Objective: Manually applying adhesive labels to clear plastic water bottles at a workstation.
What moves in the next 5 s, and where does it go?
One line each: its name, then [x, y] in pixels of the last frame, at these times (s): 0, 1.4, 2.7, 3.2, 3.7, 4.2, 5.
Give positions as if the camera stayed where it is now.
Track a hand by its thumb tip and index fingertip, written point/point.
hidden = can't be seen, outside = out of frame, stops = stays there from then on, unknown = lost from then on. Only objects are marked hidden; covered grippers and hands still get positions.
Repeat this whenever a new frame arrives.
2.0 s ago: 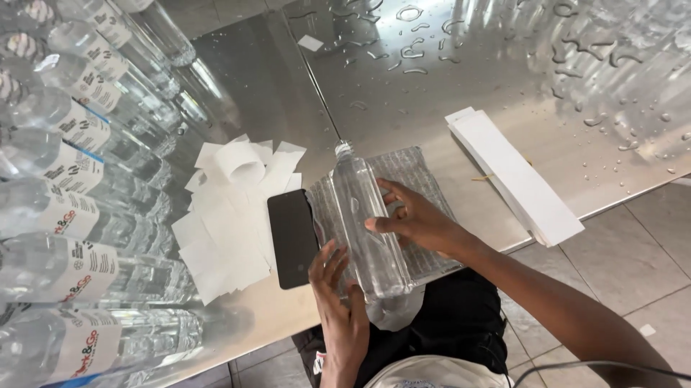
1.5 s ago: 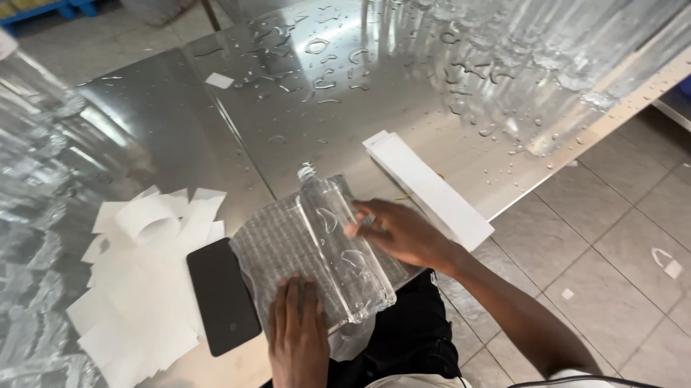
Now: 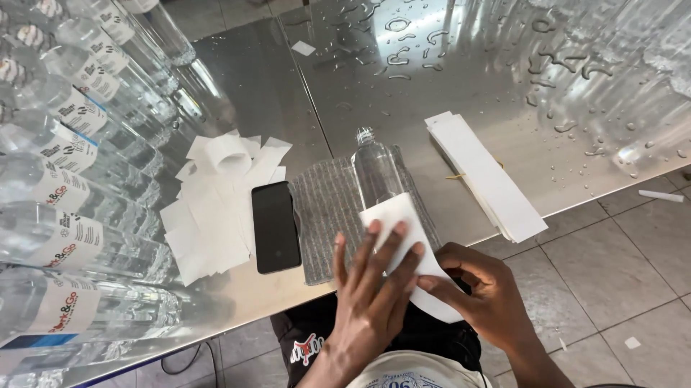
adhesive bottle label: [412, 253] [388, 296] [377, 305] [378, 306] [368, 306] stops
short piece of backing paper: hidden [275, 237] [350, 253] [366, 256] [351, 254] [351, 260] [350, 262]
left hand: [417, 274]/[418, 245] [273, 241]/[293, 242] [342, 260]/[355, 246] [357, 268]/[362, 290] [340, 259]/[335, 291] [337, 269]/[349, 287] [339, 267]/[328, 299]
right hand: [421, 281]/[438, 286] [399, 304]/[376, 283] [395, 321]/[378, 275] [390, 317]/[374, 270] [379, 318]/[361, 274] [379, 317]/[361, 273] [375, 318]/[355, 282]

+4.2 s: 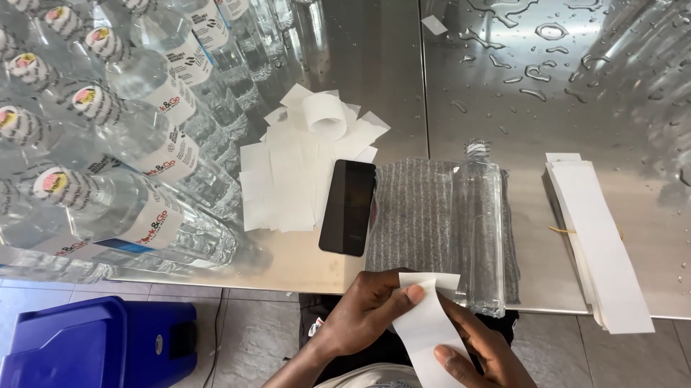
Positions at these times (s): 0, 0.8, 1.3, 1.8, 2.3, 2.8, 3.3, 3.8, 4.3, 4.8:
adhesive bottle label: [432, 336] [429, 336] [499, 312] [550, 262] [576, 321] [519, 281] [509, 266] [492, 265] [503, 259] [494, 269]
short piece of backing paper: [435, 282] [430, 282] [299, 189] hidden hidden hidden hidden hidden hidden hidden
long piece of backing paper: hidden hidden hidden hidden hidden [438, 244] [441, 223] [424, 236] [426, 235] [398, 229]
left hand: [419, 288]/[419, 308] [416, 283]/[392, 310] [287, 182]/[284, 209] [495, 339]/[505, 321] [527, 341]/[537, 316] [396, 245]/[410, 241] [421, 252]/[450, 259] [365, 235]/[427, 222] [429, 264]/[460, 241] [380, 237]/[402, 226]
right hand: [439, 351]/[428, 293] [435, 350]/[418, 300] [509, 326]/[505, 297] [600, 315]/[594, 315] [530, 329]/[524, 313] [570, 324]/[588, 266] [547, 293]/[533, 245] [544, 287]/[519, 243] [558, 290]/[516, 258] [572, 303]/[562, 306]

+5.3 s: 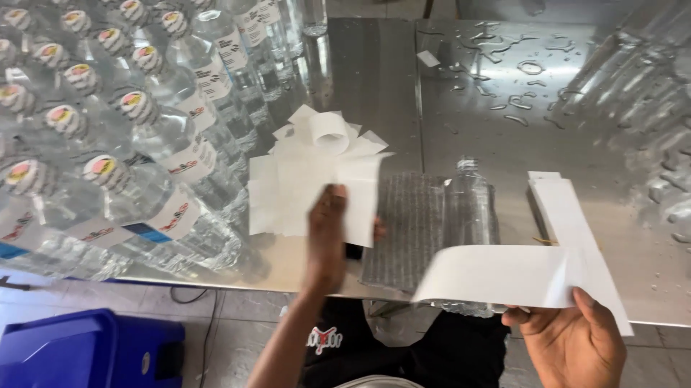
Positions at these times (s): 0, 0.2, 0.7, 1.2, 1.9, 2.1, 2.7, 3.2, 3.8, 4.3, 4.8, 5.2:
clear plastic water bottle: [469, 228] [469, 228] [469, 228] [469, 228] [469, 228] [469, 228] [469, 228] [470, 215] [546, 199] [522, 234] [509, 237] [513, 234]
adhesive bottle label: [497, 275] [598, 271] [507, 263] [447, 188] [477, 219] [469, 212] [470, 212] [469, 210] [516, 218] [495, 247] [484, 244] [484, 246]
long piece of backing paper: [357, 198] [297, 175] hidden hidden hidden hidden hidden hidden hidden hidden hidden hidden
left hand: [342, 188]/[357, 202] [280, 167]/[280, 160] [470, 286]/[475, 240] [424, 224]/[403, 244] [436, 216]/[428, 219] [436, 208]/[432, 223] [440, 199]/[425, 197] [440, 203]/[433, 205] [497, 196]/[473, 172] [469, 232]/[460, 215] [491, 273]/[464, 215] [483, 264]/[467, 215]
right hand: [578, 294]/[556, 258] [640, 295]/[662, 244] [470, 259]/[500, 210] [498, 278]/[462, 259] [506, 216]/[527, 209] [499, 206]/[511, 205] [501, 205]/[506, 214] [494, 202]/[494, 203] [553, 212]/[547, 183] [533, 240]/[538, 211] [486, 280]/[524, 257] [471, 243]/[536, 199]

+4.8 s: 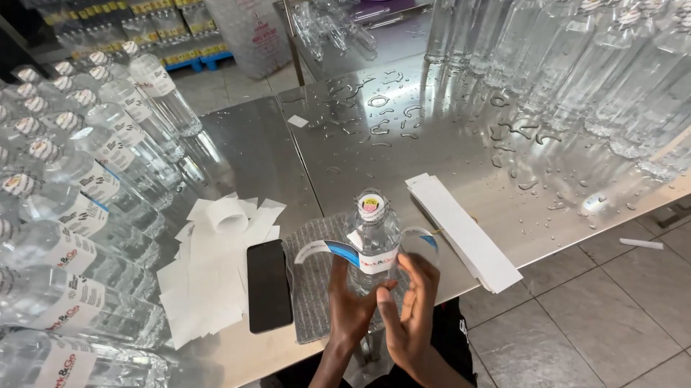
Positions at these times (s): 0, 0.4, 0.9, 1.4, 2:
clear plastic water bottle: [376, 250] [371, 248] [374, 242] [392, 241] [360, 340]
adhesive bottle label: [376, 260] [373, 262] [364, 266] [385, 263] [375, 316]
left hand: [394, 281]/[356, 242] [382, 277]/[357, 240] [388, 285]/[361, 241] [398, 313]/[360, 273] outside/[344, 313]
right hand: [385, 290]/[403, 259] [354, 266]/[391, 210] [367, 272]/[367, 198] [367, 287]/[371, 259] [366, 318]/[376, 285]

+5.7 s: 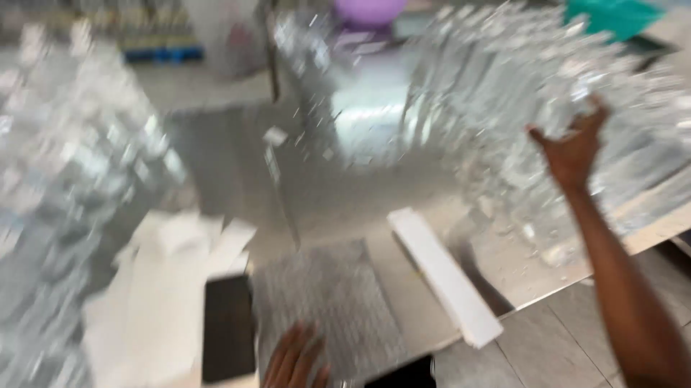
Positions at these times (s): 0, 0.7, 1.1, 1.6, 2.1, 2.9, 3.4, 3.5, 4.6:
clear plastic water bottle: hidden [335, 318] [292, 333] [301, 337] [302, 334] [299, 334] [302, 339] [309, 336] [311, 336]
left hand: [326, 359]/[322, 339] outside/[293, 372] outside/[239, 368] outside/[236, 367] outside/[240, 370] [274, 387]/[270, 363] outside/[223, 375] outside/[222, 381] [385, 369]/[381, 322]
right hand: [526, 131]/[589, 98] [328, 291]/[354, 252] [319, 299]/[334, 281] [297, 312]/[322, 272] [316, 306]/[321, 274] [325, 311]/[330, 275] [298, 304]/[317, 265] [312, 301]/[325, 265] [405, 354]/[407, 353]

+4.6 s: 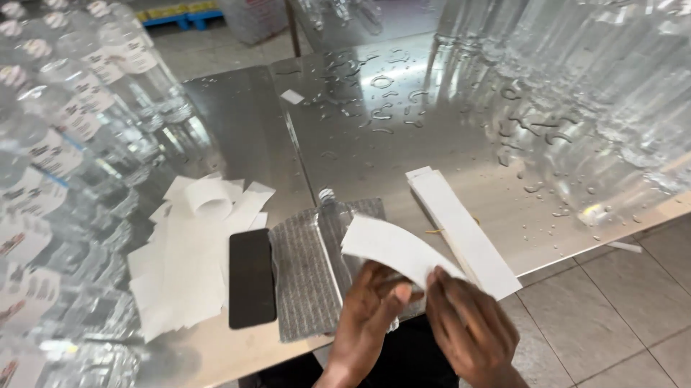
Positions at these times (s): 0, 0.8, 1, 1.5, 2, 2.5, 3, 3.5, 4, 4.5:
adhesive bottle label: [402, 250] [393, 272] [405, 311] [409, 300] [398, 308] [401, 307] [392, 320] [392, 318] [403, 337] [451, 296]
left hand: [407, 290]/[405, 255] [380, 278]/[371, 287] [373, 290]/[370, 277] [386, 302]/[361, 262] [421, 339]/[397, 279] [406, 341]/[407, 302] [394, 341]/[394, 288] [397, 331]/[394, 299] [386, 334]/[382, 315] [393, 334]/[386, 318]
right hand: [427, 283]/[429, 281] [461, 227]/[466, 209] [458, 215]/[465, 200] [411, 299]/[424, 308] [419, 334]/[400, 296] [413, 333]/[407, 330] [412, 342]/[420, 343] [408, 328]/[401, 327] [410, 329]/[407, 323] [486, 276]/[533, 242]

